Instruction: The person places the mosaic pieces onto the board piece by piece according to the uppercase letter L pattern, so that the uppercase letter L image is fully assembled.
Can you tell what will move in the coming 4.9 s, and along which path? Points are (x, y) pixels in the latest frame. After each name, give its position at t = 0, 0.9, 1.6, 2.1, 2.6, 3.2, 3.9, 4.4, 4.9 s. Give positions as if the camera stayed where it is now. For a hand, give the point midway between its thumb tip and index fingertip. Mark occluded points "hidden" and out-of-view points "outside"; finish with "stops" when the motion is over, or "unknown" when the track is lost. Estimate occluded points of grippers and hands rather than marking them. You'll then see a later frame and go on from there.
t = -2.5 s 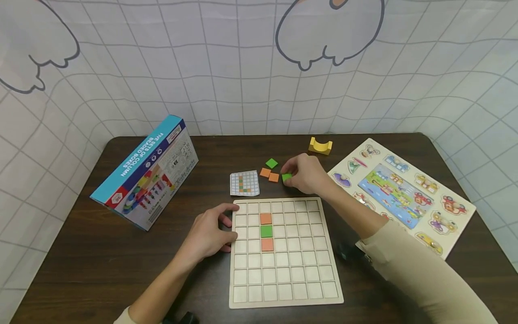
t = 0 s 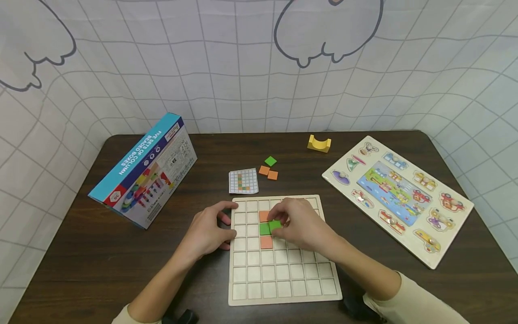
green square mosaic tile: (275, 225) (271, 240) (268, 251) (268, 257) stops
right hand: (269, 225) (267, 241) (265, 250) (267, 253) (267, 254) (266, 252) (270, 236) (271, 210) (274, 183)

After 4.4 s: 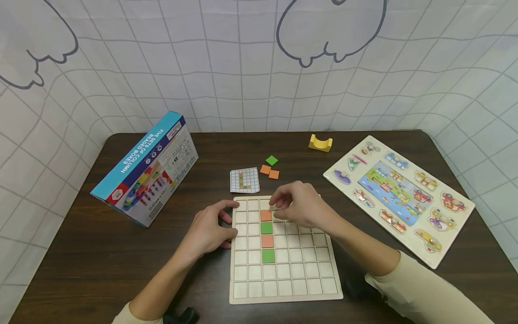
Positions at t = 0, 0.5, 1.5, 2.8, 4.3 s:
right hand: (273, 209) (275, 182) (272, 176) (272, 177) (275, 187)

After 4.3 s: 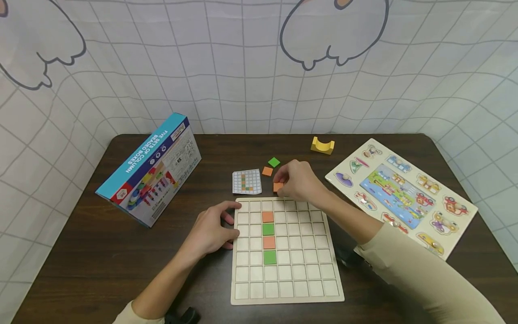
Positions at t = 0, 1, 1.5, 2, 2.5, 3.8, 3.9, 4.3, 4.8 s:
orange square mosaic tile: (278, 186) (277, 195) (276, 199) (275, 204) (275, 209) (274, 240) (274, 243) (273, 254) (271, 265)
right hand: (277, 188) (275, 197) (273, 201) (273, 205) (274, 211) (272, 239) (272, 242) (272, 252) (272, 263)

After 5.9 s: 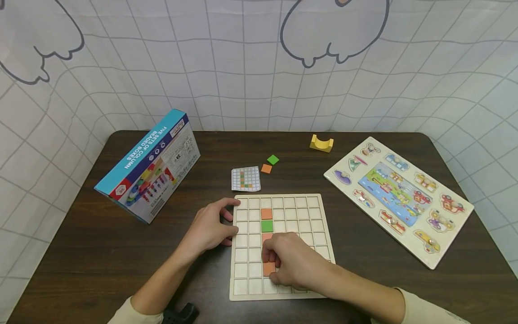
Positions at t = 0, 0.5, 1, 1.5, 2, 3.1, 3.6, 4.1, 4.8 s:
right hand: (271, 265) (270, 265) (269, 258) (272, 244) (273, 225) (275, 171) (272, 160) stops

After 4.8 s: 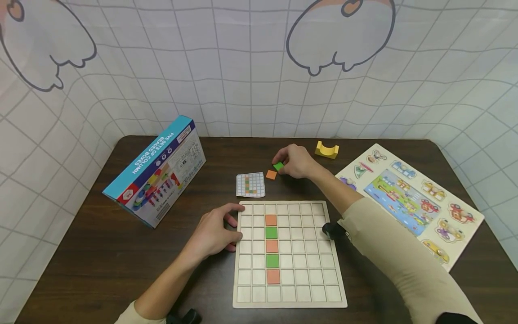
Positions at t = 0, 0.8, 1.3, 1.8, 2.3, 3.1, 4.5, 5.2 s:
green square mosaic tile: (278, 167) (281, 167) (283, 171) (284, 179) (286, 189) (287, 201) (287, 235) (287, 258)
right hand: (275, 168) (278, 168) (280, 172) (281, 181) (281, 190) (283, 203) (283, 236) (284, 256)

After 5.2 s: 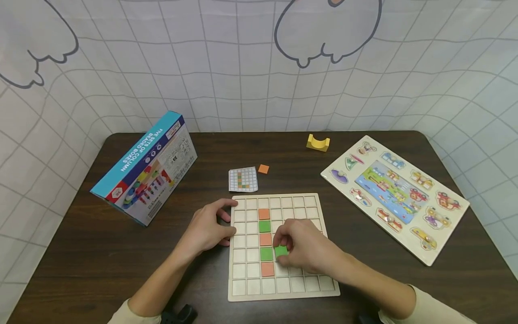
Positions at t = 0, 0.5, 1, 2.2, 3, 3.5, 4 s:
green square mosaic tile: (281, 251) (281, 260) (281, 266) stops
right hand: (277, 250) (279, 260) (280, 263) (281, 262) (278, 227) (274, 199) (270, 182)

